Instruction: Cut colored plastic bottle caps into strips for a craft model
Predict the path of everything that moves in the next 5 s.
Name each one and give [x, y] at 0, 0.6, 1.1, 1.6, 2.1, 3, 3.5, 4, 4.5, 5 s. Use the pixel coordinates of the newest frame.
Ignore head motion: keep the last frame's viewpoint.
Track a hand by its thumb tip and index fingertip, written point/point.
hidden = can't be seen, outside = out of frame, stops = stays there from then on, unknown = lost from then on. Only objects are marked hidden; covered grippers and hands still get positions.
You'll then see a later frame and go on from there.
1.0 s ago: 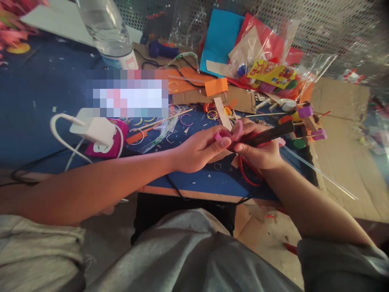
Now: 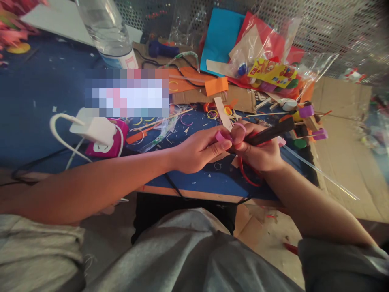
pink bottle cap: [222, 137] [224, 134] [225, 137] [224, 134] [224, 138] [224, 138] [226, 138] [225, 140] [204, 110] [208, 122]
red and black utility knife: [263, 135] [257, 138] [263, 138] [261, 138] [262, 136] [265, 130] [262, 131] [268, 122] [272, 115] [250, 120]
thin pink plastic ring: [239, 132] [234, 129] [237, 133] [237, 130] [238, 133] [237, 135] [238, 129] [239, 126] [248, 107] hidden
left hand: [240, 148]/[225, 150] [239, 152]/[226, 142] [243, 150]/[230, 148] [241, 145]/[226, 144] [238, 147]/[227, 147] [239, 148]/[234, 144] [239, 149]/[230, 144] [241, 149]/[228, 150] [209, 109]/[214, 111] [206, 127]/[210, 116]
right hand: [231, 148]/[231, 146] [225, 150]/[230, 141] [228, 151]/[233, 146] [224, 152]/[230, 142] [227, 151]/[231, 147] [235, 141]/[235, 138] [233, 144]/[233, 141] [245, 129]/[246, 131] [242, 115]/[248, 116] [223, 129]/[225, 127]

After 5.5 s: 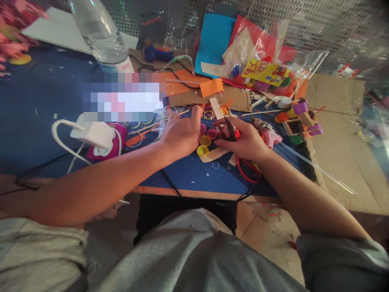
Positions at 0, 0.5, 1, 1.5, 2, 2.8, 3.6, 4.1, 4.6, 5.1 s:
pink bottle cap: [212, 134] [215, 132] [222, 132] [221, 125] [204, 126] [204, 121] [203, 120] [206, 120] [201, 116] [203, 116]
red and black utility knife: [232, 132] [225, 135] [248, 146] [252, 142] [237, 125] [234, 125] [228, 130] [225, 130] [233, 128] [232, 127]
left hand: [197, 130]/[201, 116] [197, 133]/[201, 125] [234, 135]/[219, 137] [235, 135]/[214, 122] [210, 109]/[207, 120] [215, 114]/[211, 118] [227, 129]/[212, 120] [225, 133]/[214, 120] [219, 122]/[209, 117] [222, 124]/[213, 112]
right hand: [213, 142]/[215, 132] [215, 142]/[217, 139] [215, 147]/[234, 147] [218, 142]/[237, 143] [222, 131]/[226, 132] [239, 124]/[224, 129] [220, 135]/[218, 132] [220, 136]/[217, 131] [244, 117]/[226, 137] [232, 134]/[225, 128]

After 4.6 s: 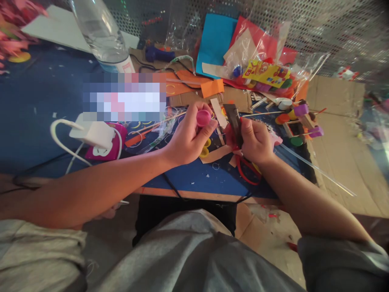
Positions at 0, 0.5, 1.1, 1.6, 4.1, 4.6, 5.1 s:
pink bottle cap: [203, 118] [204, 117] [206, 119] [207, 119] [214, 124] [214, 124] [211, 118]
left hand: [221, 124]/[210, 118] [223, 126]/[214, 114] [226, 119]/[217, 121] [223, 126]/[224, 113] [228, 139]/[222, 123] [227, 137]/[223, 122] [225, 127]/[219, 114]
right hand: [246, 119]/[227, 138] [234, 135]/[226, 130] [231, 140]/[217, 132] [227, 142]/[219, 130] unknown

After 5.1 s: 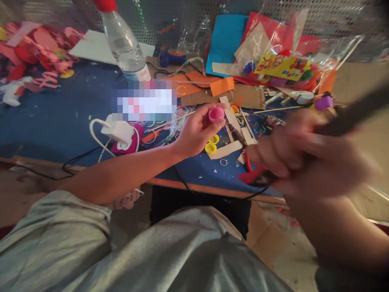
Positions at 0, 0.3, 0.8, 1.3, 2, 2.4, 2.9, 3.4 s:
pink bottle cap: [216, 114] [219, 116] [223, 121] [217, 116] [220, 119] [221, 121] [223, 124] [220, 118]
red and black utility knife: hidden [272, 117] [268, 120] [264, 122] [262, 123] [259, 124] [259, 126] [247, 131]
left hand: [229, 122]/[226, 110] [234, 132]/[228, 112] [237, 136]/[230, 124] [228, 122]/[221, 122] [231, 127]/[226, 124] [232, 133]/[228, 123] [234, 141]/[231, 126] [227, 132]/[230, 117]

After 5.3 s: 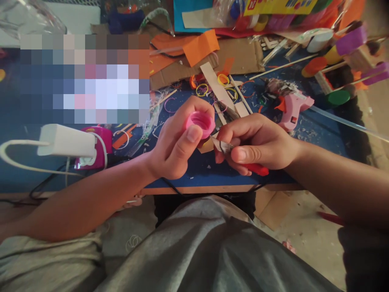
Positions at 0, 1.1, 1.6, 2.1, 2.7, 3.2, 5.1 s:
pink bottle cap: [200, 124] [197, 129] [197, 128] [192, 131] [194, 129] [196, 125] hidden
left hand: [195, 137]/[215, 126] [191, 146]/[208, 134] [205, 144]/[208, 132] [197, 143]/[202, 126] [202, 141]/[206, 121] [226, 156]/[232, 123] unknown
right hand: [229, 159]/[222, 162] [221, 159]/[219, 168] [216, 155]/[219, 164] [218, 155]/[225, 163] [216, 151]/[221, 160] [225, 157]/[221, 157] [230, 146]/[223, 156]

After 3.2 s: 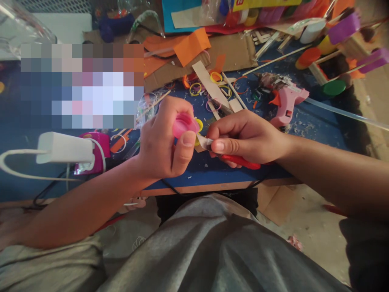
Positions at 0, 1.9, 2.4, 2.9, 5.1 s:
pink bottle cap: [185, 126] hidden [187, 125] [186, 117] [185, 119]
right hand: [214, 156]/[215, 156] [217, 145]/[216, 154] [211, 148]/[215, 157] [209, 139]/[215, 151] [221, 141]/[221, 153]

